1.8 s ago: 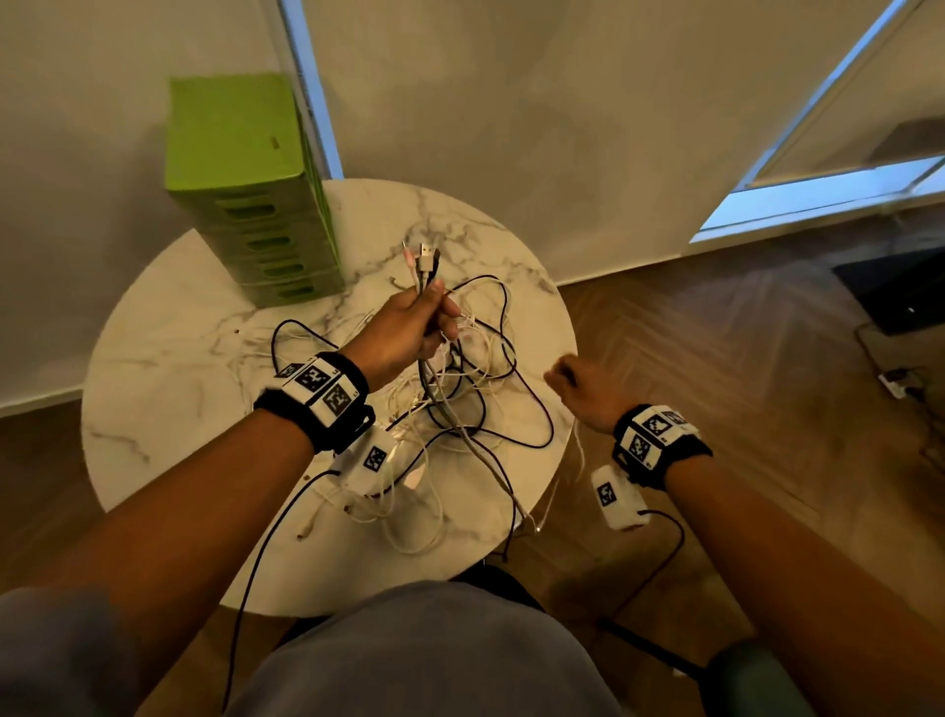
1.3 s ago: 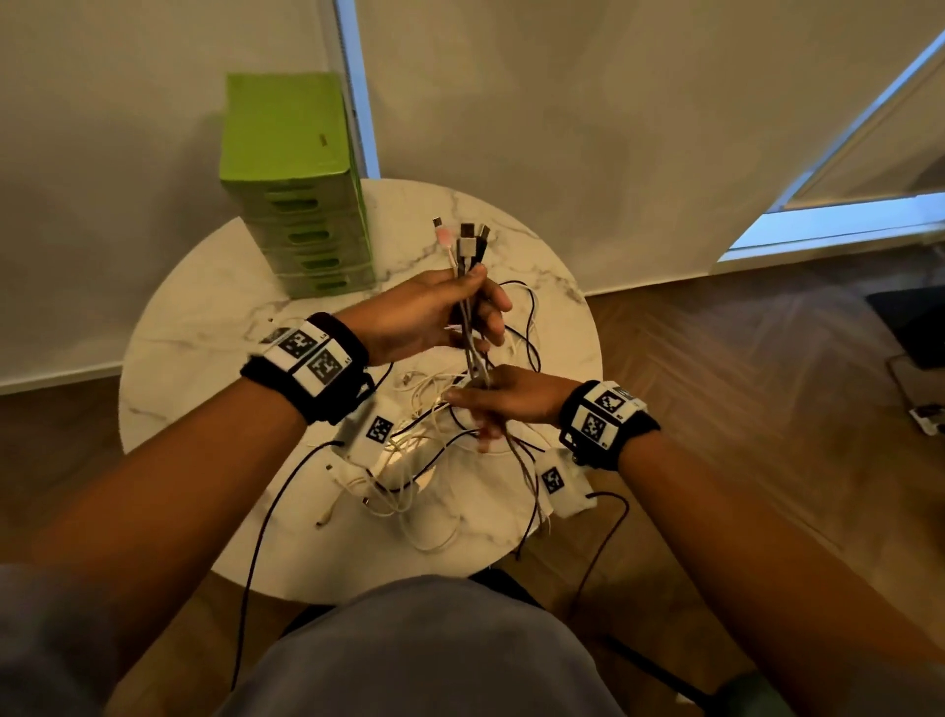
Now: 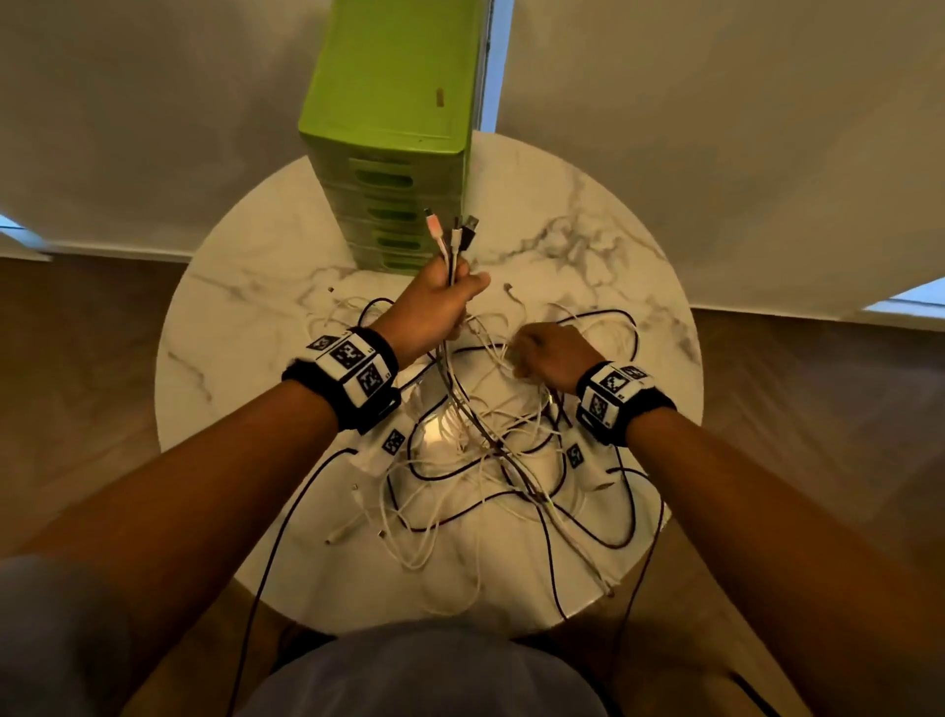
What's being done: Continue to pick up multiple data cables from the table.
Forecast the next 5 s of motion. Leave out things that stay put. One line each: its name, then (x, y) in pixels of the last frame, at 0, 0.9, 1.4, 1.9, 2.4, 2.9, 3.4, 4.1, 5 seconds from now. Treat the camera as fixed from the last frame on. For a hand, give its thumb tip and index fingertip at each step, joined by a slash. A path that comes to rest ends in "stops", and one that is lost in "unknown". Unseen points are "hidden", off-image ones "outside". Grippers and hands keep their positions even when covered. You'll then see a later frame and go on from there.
bundle of data cables: (447, 355) (455, 360) (457, 404) (421, 406) (368, 419) (420, 427) (318, 359) (401, 426) (374, 457)
white USB cable: (511, 337) (570, 248) (482, 360) (472, 392) (486, 379) (446, 385) (427, 347) (439, 351) (454, 338)
left hand: (481, 277)/(457, 283) (484, 282)/(466, 298) (484, 308)/(486, 288) (380, 271)/(418, 327) (391, 287)/(381, 348) (402, 285)/(433, 341) (254, 177)/(271, 244) (440, 294)/(449, 306) (436, 313)/(441, 349)
right hand: (518, 339)/(517, 356) (592, 179)/(599, 181) (487, 337)/(484, 339) (488, 394)/(497, 434) (545, 347)/(545, 394) (447, 397)/(457, 451) (506, 392)/(515, 423) (427, 370)/(441, 389) (475, 340)/(459, 357)

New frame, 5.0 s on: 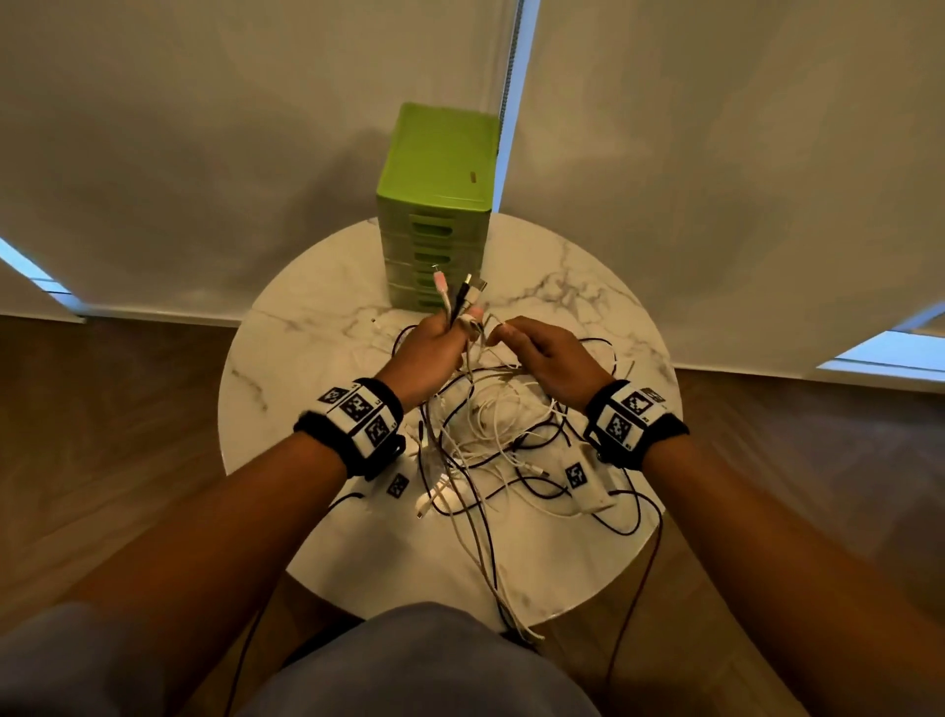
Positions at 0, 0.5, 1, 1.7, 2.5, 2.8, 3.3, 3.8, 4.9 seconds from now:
bundle of data cables: (433, 414) (429, 412) (410, 405) (590, 424) (606, 467) (597, 464) (583, 428) (611, 445) (526, 403)
white USB cable: (493, 325) (497, 361) (481, 336) (671, 467) (711, 508) (659, 457) (675, 459) hidden hidden
left hand: (485, 301)/(483, 335) (471, 318)/(460, 343) (439, 307)/(439, 318) (622, 353)/(630, 370) (649, 393)/(659, 426) (642, 384)/(650, 419) (611, 348)/(628, 374) (665, 389)/(636, 413) (542, 271)/(532, 309)
right hand: (508, 327)/(494, 344) (501, 371)/(504, 394) (498, 347)/(483, 339) (706, 478)/(697, 491) (713, 531)/(699, 535) (625, 510)/(635, 456) (682, 473)/(673, 492) (574, 463)/(569, 478) (541, 547)/(551, 497)

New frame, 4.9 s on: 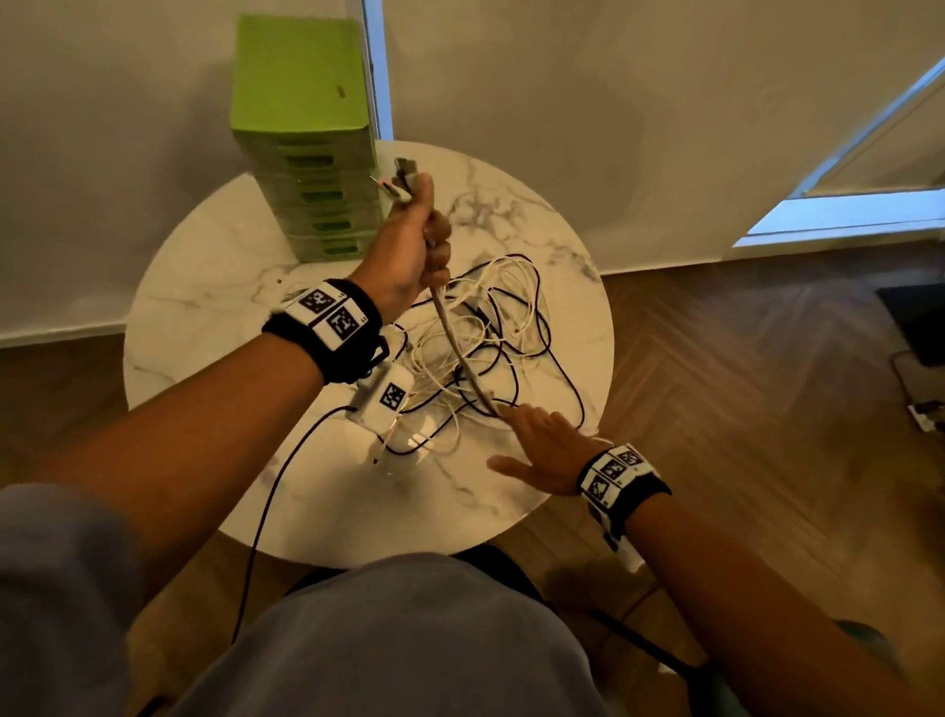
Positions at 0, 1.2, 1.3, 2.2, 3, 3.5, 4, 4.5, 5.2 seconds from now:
bundle of data cables: (446, 322) (397, 355) (396, 348) (373, 348) (265, 320) (341, 340) (269, 303) (323, 368) (251, 334)
white USB cable: hidden (463, 251) (450, 277) (390, 272) (358, 297) (348, 277) (349, 295) (345, 262) (353, 234)
left hand: (426, 176)/(424, 219) (394, 243)/(383, 278) (390, 235)/(399, 260) (387, 236)/(366, 257) (159, 148)/(203, 194) (308, 211)/(357, 260) (164, 137)/(195, 194) (328, 239)/(348, 283) (161, 176)/(184, 191)
right hand: (493, 457)/(496, 411) (455, 185)/(458, 187) (431, 227)/(437, 221) (394, 276)/(391, 293) (423, 315)/(443, 345) (344, 285)/(365, 322) (412, 317)/(430, 345) (350, 256)/(337, 287) (432, 314)/(455, 346)

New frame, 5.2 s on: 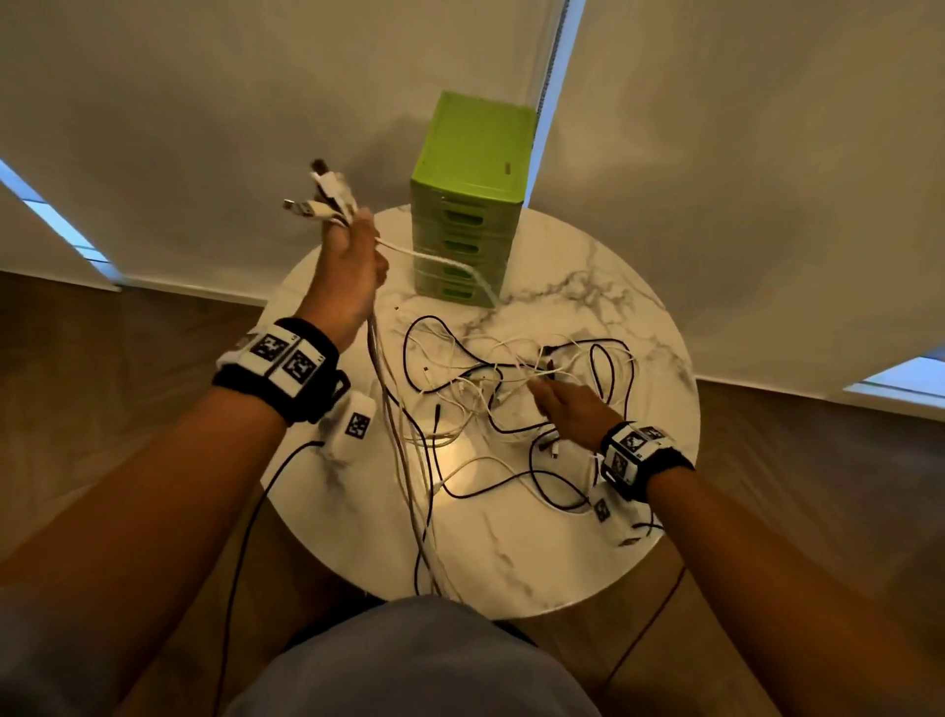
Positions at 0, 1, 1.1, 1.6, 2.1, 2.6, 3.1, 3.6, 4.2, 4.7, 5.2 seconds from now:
bundle of data cables: (376, 355) (610, 490) (614, 493) (586, 449) (568, 426) (595, 416) (560, 402) (552, 359) (516, 384) stops
white USB cable: (487, 293) (700, 496) (698, 490) (673, 531) (661, 493) hidden hidden hidden hidden hidden hidden
black USB cable: (632, 359) (632, 359) (632, 359) (632, 359) (632, 359) (632, 359) (632, 359) (632, 359) (632, 359) (599, 375) (623, 336)
left hand: (358, 212)/(370, 228) (701, 419)/(680, 438) (703, 413)/(686, 442) (635, 365)/(626, 393) (605, 325)/(600, 361) (647, 329)/(629, 366) (578, 299)/(567, 329) (576, 248)/(555, 256) (567, 298)/(540, 315) (550, 298)/(533, 323) (539, 310)/(526, 324)
right hand: (530, 380)/(542, 415) (664, 507)/(684, 468) (694, 478)/(689, 479) (648, 509)/(655, 469) (657, 429)/(654, 441) (610, 471)/(628, 411) (571, 493)/(602, 505) (548, 497)/(573, 439) (609, 390)/(596, 408) (579, 338)/(571, 337) (596, 256)/(595, 257)

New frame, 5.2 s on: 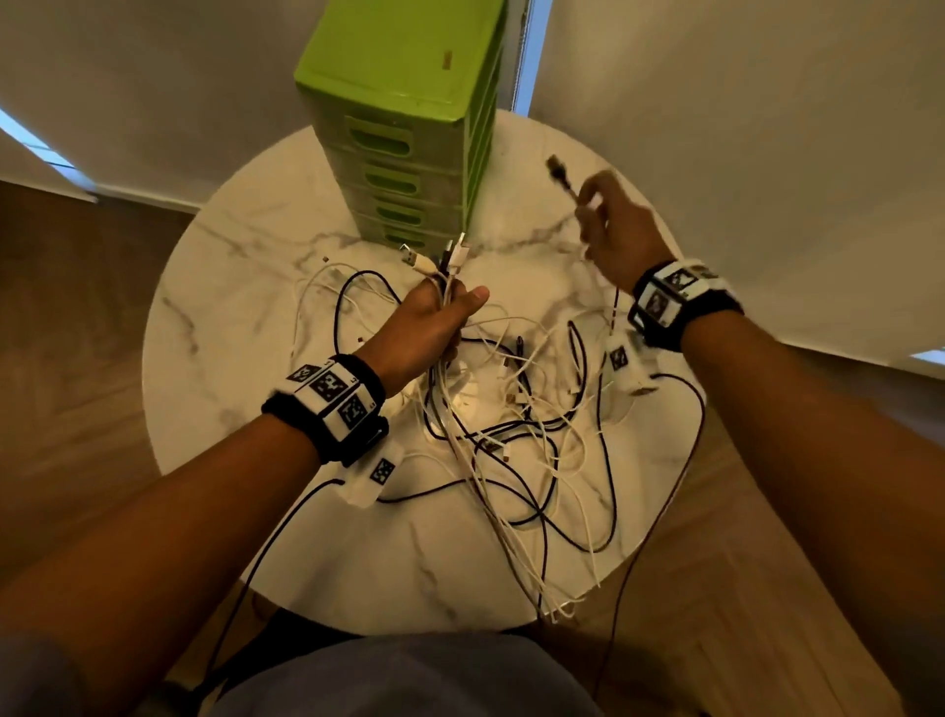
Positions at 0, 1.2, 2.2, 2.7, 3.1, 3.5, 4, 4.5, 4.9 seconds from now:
bundle of data cables: (439, 384) (359, 373) (370, 436) (282, 416) (376, 423) (282, 347) (240, 398) outside outside
black USB cable: (611, 318) (447, 379) (427, 397) (447, 363) (432, 338) (417, 335) (378, 378) (102, 363) outside
left hand: (480, 288)/(457, 310) (330, 217)/(352, 281) (370, 261)/(403, 335) (349, 230)/(341, 293) (413, 275)/(426, 322) (278, 151)/(289, 202) (306, 262)/(323, 296) outside outside
right hand: (582, 205)/(583, 204) (509, 395)/(493, 421) (447, 409)/(457, 460) (518, 361)/(528, 409) (416, 369)/(423, 406) (499, 432)/(514, 475) (440, 409)/(440, 409) (241, 383)/(241, 388) (73, 418)/(64, 405)

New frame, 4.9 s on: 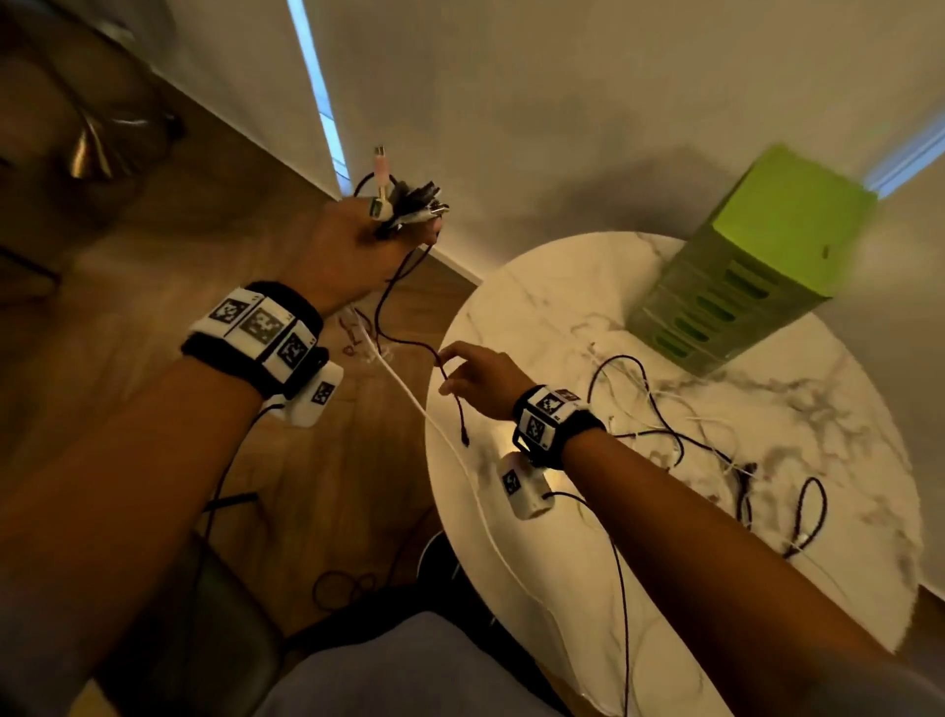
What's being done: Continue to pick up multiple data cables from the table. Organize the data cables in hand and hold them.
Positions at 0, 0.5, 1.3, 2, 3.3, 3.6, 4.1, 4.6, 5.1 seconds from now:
bundle of data cables: (369, 288) (342, 305) (305, 342) (308, 309) (331, 320) (342, 302) (371, 296) (378, 284) (401, 275)
black USB cable: (402, 340) (387, 325) (369, 346) (357, 370) hidden hidden hidden hidden hidden
left hand: (433, 218)/(430, 229) (409, 229)/(407, 238) (378, 251)/(372, 249) (345, 218)/(352, 268) (350, 250)/(385, 278) (379, 246)/(368, 267) (386, 219)/(382, 208) (395, 199)/(408, 182) (388, 174)/(410, 201)
right hand: (446, 382)/(439, 370) (379, 410)/(397, 426) (377, 354)/(391, 334) (364, 334)/(391, 271) (333, 347)/(328, 284) (340, 285)/(331, 304) (364, 292)/(370, 306) (380, 250)/(370, 291) (396, 247)/(408, 292)

